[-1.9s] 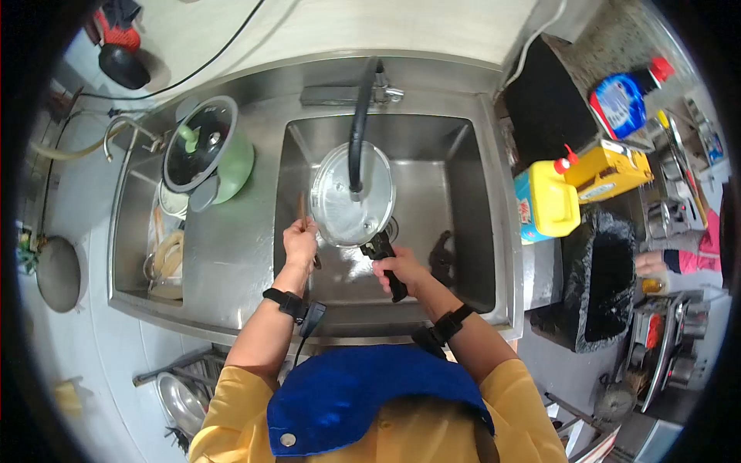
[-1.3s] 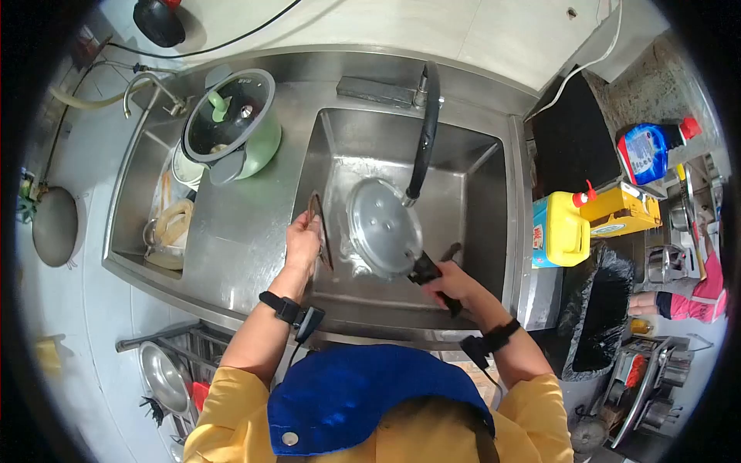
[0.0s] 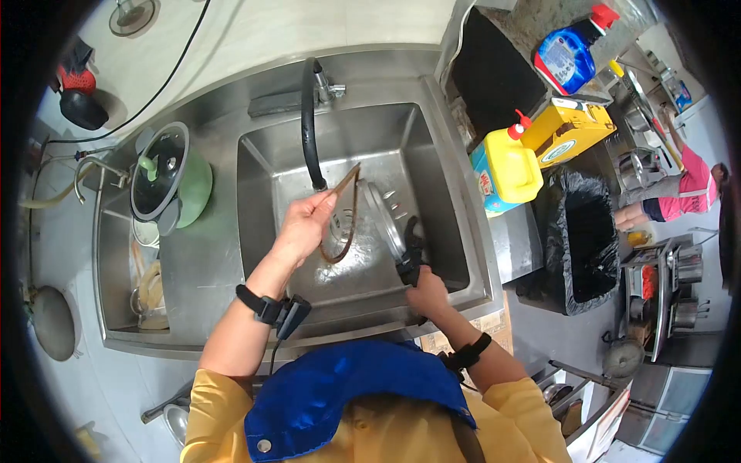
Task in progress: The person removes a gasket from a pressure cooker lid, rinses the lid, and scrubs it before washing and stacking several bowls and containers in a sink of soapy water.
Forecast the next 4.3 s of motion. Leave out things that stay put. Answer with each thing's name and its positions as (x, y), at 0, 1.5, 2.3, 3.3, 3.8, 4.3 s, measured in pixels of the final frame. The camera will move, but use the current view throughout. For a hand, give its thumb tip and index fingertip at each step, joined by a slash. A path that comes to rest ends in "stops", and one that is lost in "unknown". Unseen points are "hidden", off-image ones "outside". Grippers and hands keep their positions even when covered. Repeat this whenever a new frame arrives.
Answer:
pressure cooker lid with black handle: (386, 222) (397, 214) (407, 214) (425, 223) (406, 229) (402, 233)
brown rubber gasket ring: (340, 215) (393, 214) (414, 208) (426, 222) (417, 234) (405, 234)
left hand: (335, 196)/(343, 195) (381, 229)/(385, 204) (428, 261)/(426, 260) (384, 272)/(385, 260) (448, 248)/(454, 236) (450, 225)/(458, 213)
right hand: (407, 284)/(411, 275) (411, 292)/(395, 279) (419, 300)/(416, 288) (441, 317)/(435, 303) (432, 325)/(423, 312) (433, 327)/(422, 314)

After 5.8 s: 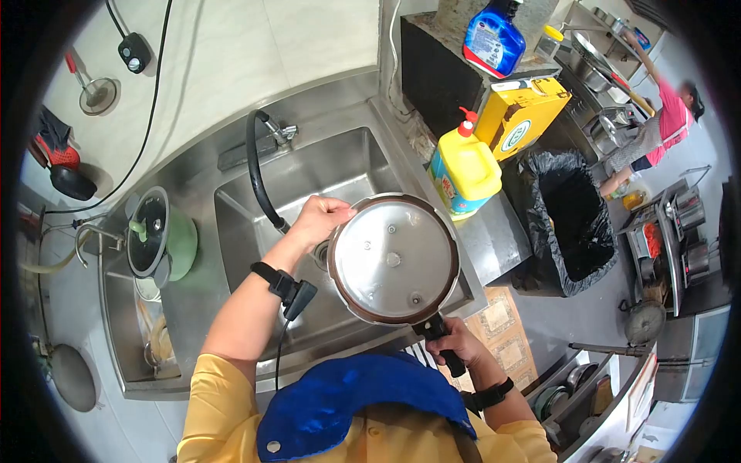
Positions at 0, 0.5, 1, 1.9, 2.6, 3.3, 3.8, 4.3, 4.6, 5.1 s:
pressure cooker lid with black handle: (394, 259) (394, 259) (387, 253) (396, 241) (381, 256) (378, 245) (373, 244) (448, 229) (523, 259) (492, 240)
brown rubber gasket ring: (394, 259) (394, 259) (387, 253) (396, 241) hidden hidden hidden hidden hidden hidden
small pressure weight valve: hidden hidden hidden (295, 242) (300, 261) (363, 247) (362, 235) (471, 224) (539, 254) (498, 230)
left hand: (355, 210)/(355, 213) (338, 236)/(346, 231) (334, 226)/(337, 230) (295, 237)/(293, 231) (304, 264)/(310, 256) (371, 250)/(371, 238) (365, 240)/(363, 230) (270, 269)/(281, 264) (266, 174)/(273, 174) (287, 112)/(298, 115)
right hand: (431, 348)/(428, 339) (431, 346)/(427, 336) (426, 342)/(420, 330) (417, 325)/(419, 316) (439, 314)/(443, 284) (445, 300)/(433, 263) (442, 298)/(425, 262) (489, 301)/(498, 266) (526, 330)/(543, 300) (485, 290)/(504, 269)

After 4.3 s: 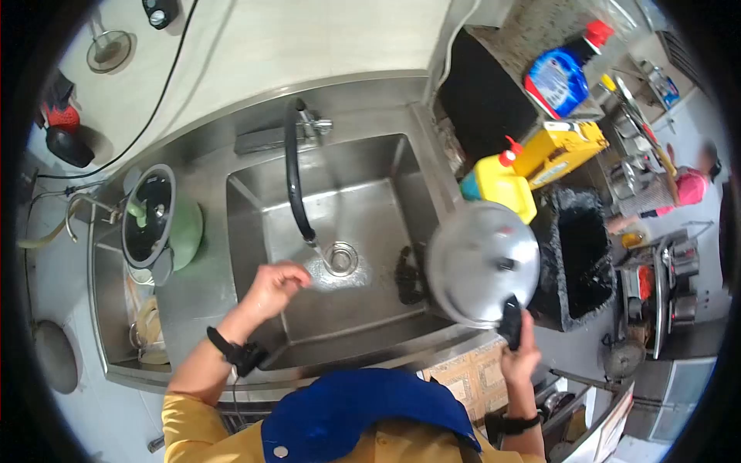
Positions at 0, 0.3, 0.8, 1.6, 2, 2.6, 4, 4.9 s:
pressure cooker lid with black handle: (483, 265) (536, 295) (506, 269) hidden hidden hidden hidden hidden
small pressure weight valve: (506, 264) (552, 294) (513, 260) hidden hidden hidden hidden hidden
chrome faucet handle: (323, 126) (323, 126) (336, 116) (301, 130) (301, 130) hidden hidden hidden
long beige loofah: (147, 321) (147, 321) (147, 321) (147, 321) (147, 321) (142, 315) (183, 314) (200, 317)
left hand: (293, 285)/(307, 281) (296, 171)/(302, 172) (329, 105)/(339, 110) (219, 373)/(218, 360) (160, 422)/(157, 413) (112, 330)/(112, 323) (152, 330)/(152, 315) (136, 314)/(137, 315)
right hand: (509, 339)/(526, 310) (528, 363)/(548, 337) (493, 317)/(513, 299) (467, 287)/(467, 280) (182, 384)/(177, 377) (131, 313)/(134, 308) (167, 299)/(182, 296) (172, 317)/(170, 299)

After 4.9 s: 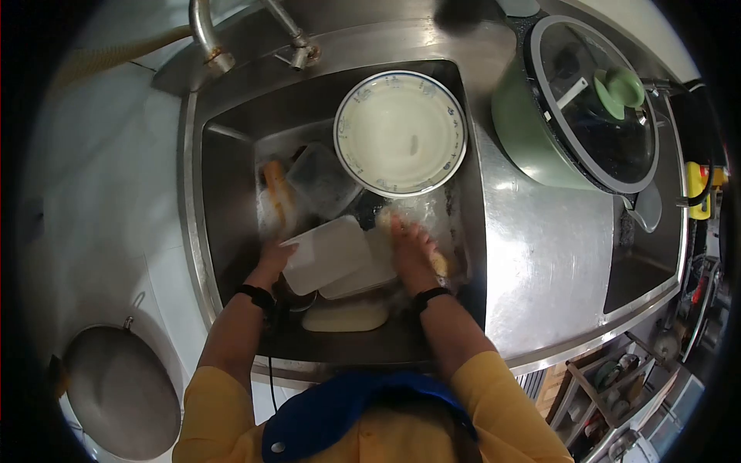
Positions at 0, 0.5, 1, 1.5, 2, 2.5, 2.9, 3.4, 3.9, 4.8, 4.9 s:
long beige loofah: (411, 241) (349, 243) (374, 223) (375, 236) (429, 219) (423, 219) (390, 210) (399, 210) (409, 231) (419, 244) (419, 238)
white rectangular plastic container: (325, 253) (360, 241) (338, 257) (293, 232) (259, 269) stops
clear plastic container: (323, 181) (323, 181) (323, 181) (323, 181) (323, 181) (310, 194) (299, 207) (282, 226) (281, 236) stops
stack of blue-patterned white bowls: (401, 134) (401, 134) (401, 134) (401, 134) (401, 134) (382, 137) (343, 152) (309, 172) stops
left hand: (299, 247)/(293, 246) (318, 229)/(336, 228) (300, 231)/(320, 232) (250, 224)/(262, 221) (229, 207)/(229, 203) (371, 226)/(371, 204) (350, 258)/(349, 240) (316, 270)/(314, 253) (317, 284)/(311, 263) (344, 239)/(345, 246) (357, 216)/(368, 227)
right hand: (400, 248)/(398, 217) (335, 277)/(323, 245) (358, 238)/(357, 223) (377, 250)/(377, 237) (437, 200)/(452, 170) (426, 217)/(430, 176) (378, 232)/(364, 194) (397, 228)/(383, 192) (394, 253)/(400, 242) (416, 239)/(423, 203) (420, 231)/(426, 197)

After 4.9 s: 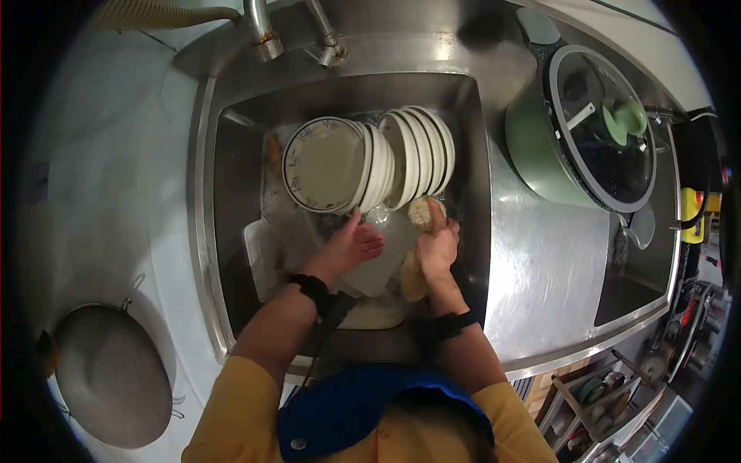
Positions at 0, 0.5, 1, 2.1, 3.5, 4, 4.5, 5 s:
long beige loofah: (420, 243) (444, 221) (463, 235) (419, 262) (356, 237) (432, 258) (413, 280) (382, 265)
white bowl with blue-patterned rim: hidden (399, 161) (373, 243) (373, 272) (377, 251) (390, 247) (364, 249) (377, 240)
left hand: (365, 217)/(374, 228) (403, 198)/(416, 196) (339, 265)/(346, 261) (360, 261)/(358, 256) (339, 261)/(351, 264) (364, 258)/(365, 250) (328, 261)/(328, 229) (353, 270)/(359, 248)
right hand: (425, 235)/(433, 203) (450, 228)/(459, 192) (472, 239)/(482, 192) (397, 250)/(402, 243) (341, 232)/(341, 223) (404, 266)/(409, 255) (386, 273)/(389, 268) (350, 277)/(349, 268)

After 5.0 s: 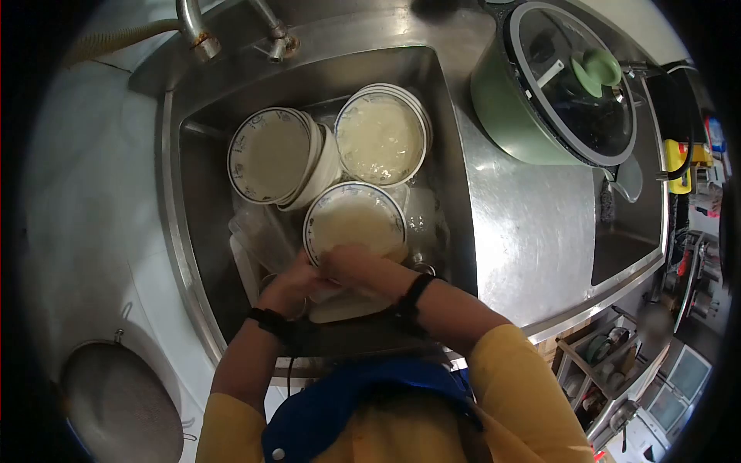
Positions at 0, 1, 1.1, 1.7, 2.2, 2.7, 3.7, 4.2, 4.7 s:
long beige loofah: (365, 252) (380, 228) (356, 215) (447, 241) (425, 268) (406, 239) (381, 244) (405, 278) (408, 269)
white bowl with blue-patterned rim: (354, 227) (356, 234) (361, 233) (360, 212) (402, 232) (328, 251) (272, 241) (303, 259) (309, 262)
left hand: (334, 261)/(337, 238) (327, 255)/(326, 229) (338, 262)/(336, 238) (365, 263)/(366, 243) (389, 270)/(392, 245) (295, 293)/(287, 248) (256, 282)/(249, 246) (281, 281)/(283, 256) (291, 264)/(289, 243)
right hand: (333, 270)/(332, 260) (365, 233)/(374, 225) (341, 214)/(348, 207) (448, 225)/(454, 172) (410, 289)/(392, 274) (404, 218)/(383, 193) (380, 229)/(366, 203) (374, 260)/(354, 250) (374, 294)/(363, 275)

